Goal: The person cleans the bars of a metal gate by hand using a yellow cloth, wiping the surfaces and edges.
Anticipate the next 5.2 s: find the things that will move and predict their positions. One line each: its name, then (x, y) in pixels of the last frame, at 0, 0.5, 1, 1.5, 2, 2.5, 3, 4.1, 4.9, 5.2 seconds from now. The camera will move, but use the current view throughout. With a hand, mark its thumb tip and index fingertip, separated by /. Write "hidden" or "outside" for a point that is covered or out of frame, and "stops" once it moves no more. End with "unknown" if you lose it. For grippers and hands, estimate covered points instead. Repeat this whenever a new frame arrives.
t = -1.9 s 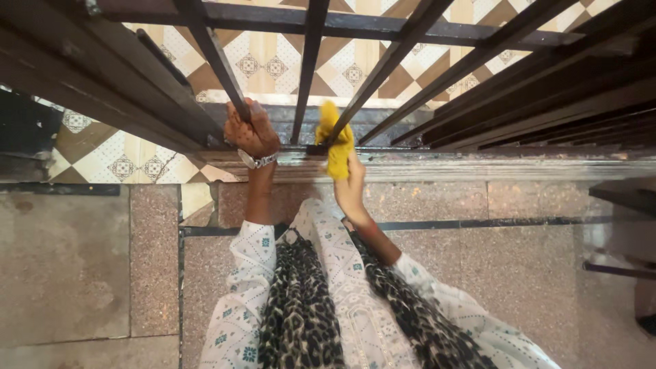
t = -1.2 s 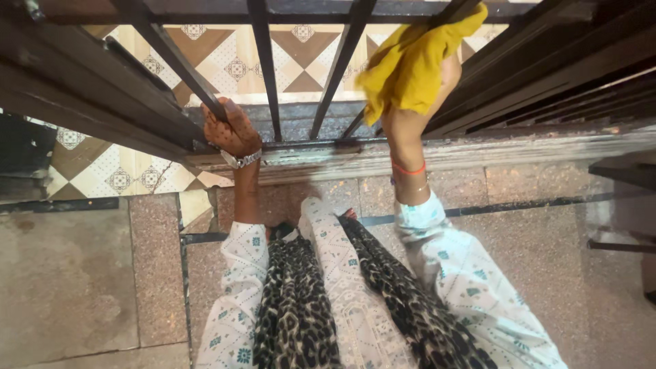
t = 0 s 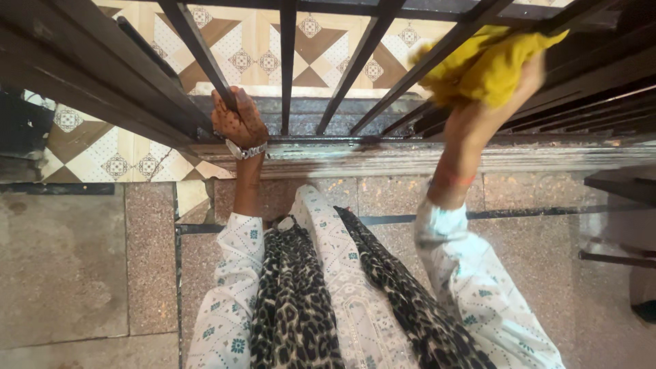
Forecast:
yellow cloth: (487, 66) (456, 95) (390, 133) (446, 64) (389, 90) (343, 129) (364, 162) (373, 91) (404, 73) (375, 93)
left hand: (238, 89)/(243, 92) (240, 88)/(244, 92) (235, 93)/(241, 96) (233, 90)/(237, 94) (236, 86)/(243, 94) (228, 88)/(233, 89) (324, 164)/(297, 147) (300, 94)/(282, 79) (392, 43)/(382, 34) (364, 68)/(361, 57)
right hand: (494, 82)/(487, 44) (470, 78)/(459, 70) (387, 143)/(397, 124) (443, 62)/(449, 28) (395, 76)/(392, 72) (347, 125)/(348, 118) (368, 166)/(375, 146) (465, 112)/(470, 92) (451, 36)/(428, 39) (409, 63)/(392, 78)

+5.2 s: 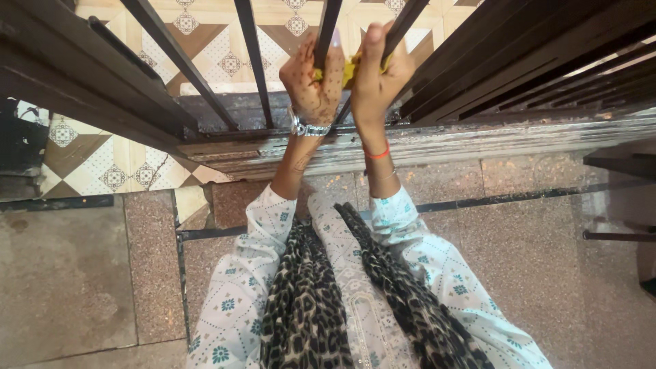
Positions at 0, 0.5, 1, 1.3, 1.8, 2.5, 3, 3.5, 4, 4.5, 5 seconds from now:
yellow cloth: (348, 70) (321, 110) (304, 169) (288, 145) (254, 117) (320, 117) (361, 106) (217, 102) (296, 107) (329, 106) (269, 125)
left hand: (335, 45)/(332, 35) (307, 115)/(295, 101) (266, 167)/(262, 167) (230, 157)/(227, 159) (257, 150)/(240, 129) (326, 150)/(309, 125) (363, 153)/(356, 128) (234, 150)/(214, 126) (310, 148)/(287, 116) (327, 147)/(317, 122) (259, 139)/(246, 125)
right hand: (377, 33)/(364, 52) (326, 109)/(333, 97) (331, 155)/(328, 156) (329, 153)/(328, 140) (276, 154)/(261, 119) (330, 158)/(336, 123) (364, 150)/(373, 116) (237, 133)/(225, 116) (323, 143)/(313, 106) (338, 137)/(343, 113) (286, 137)/(283, 121)

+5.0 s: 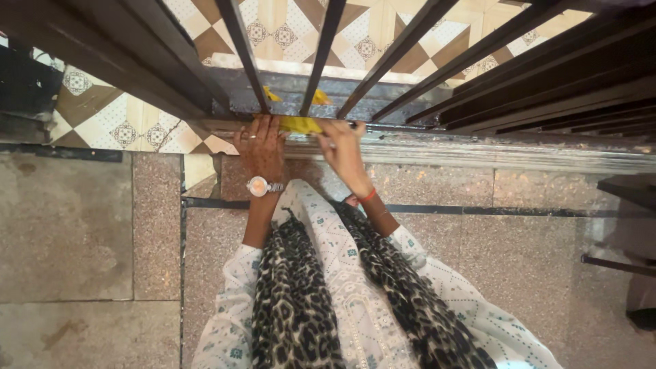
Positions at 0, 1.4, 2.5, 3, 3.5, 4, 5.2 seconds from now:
yellow cloth: (298, 121) (309, 132) (304, 134) (303, 133) (301, 132) (302, 131) (295, 128)
left hand: (285, 133)/(275, 116) (286, 131)/(278, 117) (282, 129)/(278, 113) (286, 125)/(277, 114) (284, 124)/(277, 114) (284, 125)/(278, 114) (286, 116)/(271, 108)
right hand: (315, 136)/(315, 119) (325, 162)/(330, 153) (316, 153)/(324, 142) (315, 159)/(315, 153) (314, 156)/(312, 132) (316, 156)/(308, 131) (302, 167)/(294, 147)

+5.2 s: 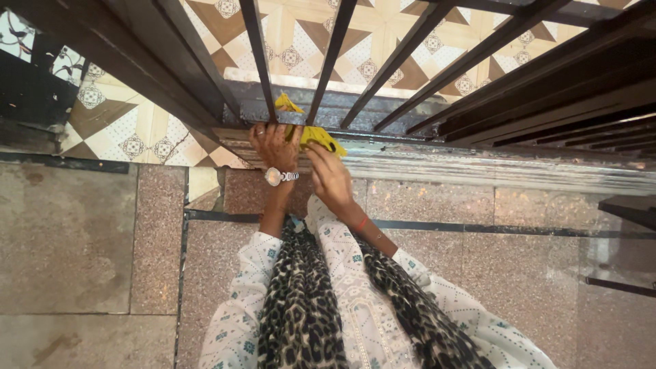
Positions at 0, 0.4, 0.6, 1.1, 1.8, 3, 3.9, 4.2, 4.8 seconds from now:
yellow cloth: (310, 133) (290, 136) (283, 135) (288, 119) (287, 108) (292, 111) (296, 118) (292, 109) (296, 115)
left hand: (301, 123)/(287, 115) (272, 134)/(260, 126) (278, 152)/(273, 141) (293, 136)/(289, 117) (291, 140)/(280, 114) (295, 121)/(282, 94) (293, 122)/(282, 98) (294, 127)/(282, 104) (292, 125)/(279, 104)
right hand: (315, 170)/(309, 150) (303, 177)/(303, 140) (300, 174)/(301, 137) (301, 177)/(303, 145) (314, 166)/(320, 131) (309, 164)/(307, 136) (300, 188)/(312, 148) (309, 163)/(318, 129) (297, 184)/(308, 143)

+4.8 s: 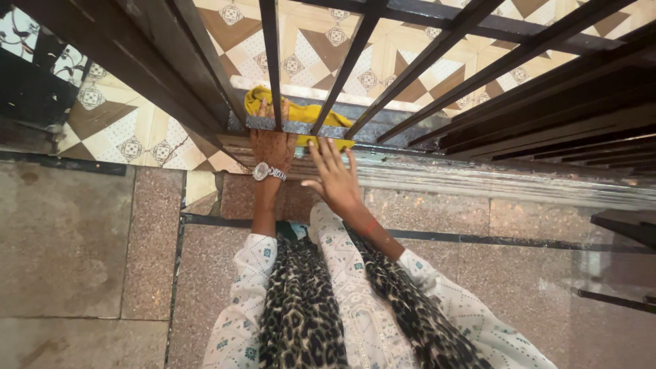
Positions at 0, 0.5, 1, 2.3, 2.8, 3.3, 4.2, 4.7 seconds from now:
yellow cloth: (302, 115) (296, 129) (302, 112) (372, 122) (366, 112) (347, 125) (308, 117) (383, 122)
left hand: (298, 125)/(286, 103) (289, 141)/(272, 123) (291, 120)/(275, 99) (364, 155)/(356, 133) (362, 124)/(355, 100) (344, 149)/(339, 122) (307, 136)/(295, 114) (385, 145)/(381, 117)
right hand: (301, 184)/(314, 143) (296, 179)/(309, 130) (301, 151)/(314, 109) (369, 149)/(390, 121) (367, 129)/(377, 110) (347, 153)/(352, 144) (315, 147)/(316, 125) (387, 156)/(394, 137)

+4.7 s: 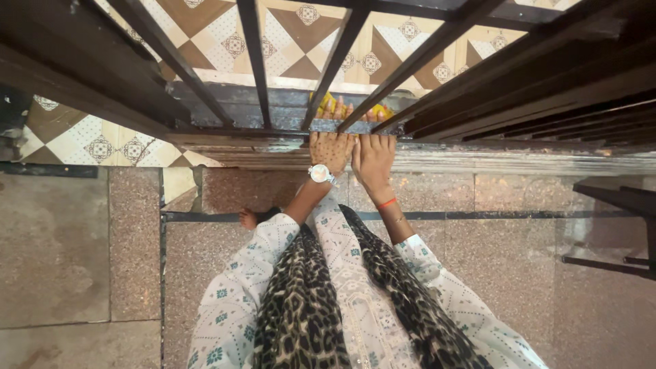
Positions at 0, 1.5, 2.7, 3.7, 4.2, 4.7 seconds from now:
yellow cloth: (351, 109) (282, 112) (331, 119) (273, 118) (223, 115) (286, 109)
left hand: (355, 132)/(349, 103) (279, 130)/(264, 111) (333, 150)/(327, 127) (265, 139)/(254, 124) (241, 169)/(225, 153) (295, 162)/(284, 141)
right hand: (357, 142)/(363, 122) (307, 148)/(289, 113) (334, 169)/(337, 136) (287, 163)/(279, 128) (232, 140)/(215, 116) (304, 140)/(291, 113)

